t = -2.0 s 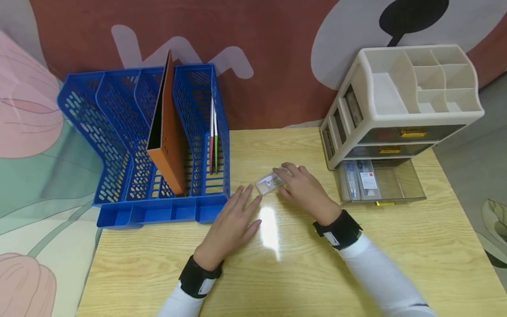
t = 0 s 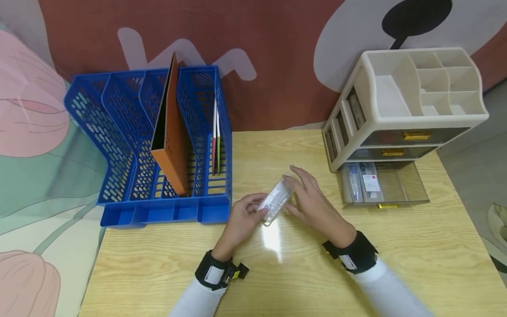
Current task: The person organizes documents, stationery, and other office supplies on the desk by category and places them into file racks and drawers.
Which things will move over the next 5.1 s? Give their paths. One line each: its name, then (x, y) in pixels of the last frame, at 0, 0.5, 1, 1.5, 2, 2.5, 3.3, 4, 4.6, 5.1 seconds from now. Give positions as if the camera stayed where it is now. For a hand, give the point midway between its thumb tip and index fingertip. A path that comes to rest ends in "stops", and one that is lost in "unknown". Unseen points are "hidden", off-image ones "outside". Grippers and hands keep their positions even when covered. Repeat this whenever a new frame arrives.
clear plastic compass case: (276, 201) (282, 198) (291, 201) (303, 203) (329, 202) (365, 195) (404, 188) (398, 181) (389, 183) (388, 183)
left hand: (270, 205) (276, 204) (288, 211) (289, 214) (275, 207) (265, 212) (258, 221) (259, 227) stops
right hand: (286, 193) (301, 190) (303, 194) (313, 193) (339, 193) (373, 186) (409, 179) (403, 169) (395, 172) (395, 174)

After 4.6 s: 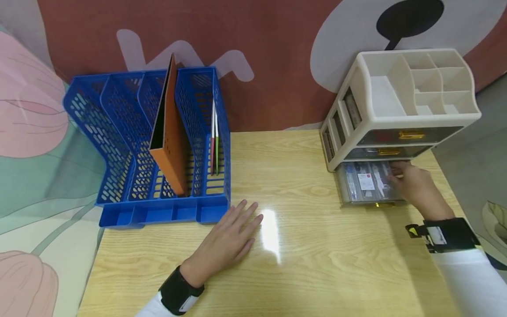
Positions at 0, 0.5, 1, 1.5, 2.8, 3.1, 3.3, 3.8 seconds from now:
translucent drawer with gold handle: (379, 184) (379, 184) (379, 184) (379, 184) (379, 184) (379, 179) (379, 176) (376, 169)
left hand: (259, 229) (260, 228) (263, 228) (269, 224) (282, 230) (281, 229) (278, 227) (270, 225)
right hand: (392, 171) (391, 173) (409, 182) (420, 196) unknown

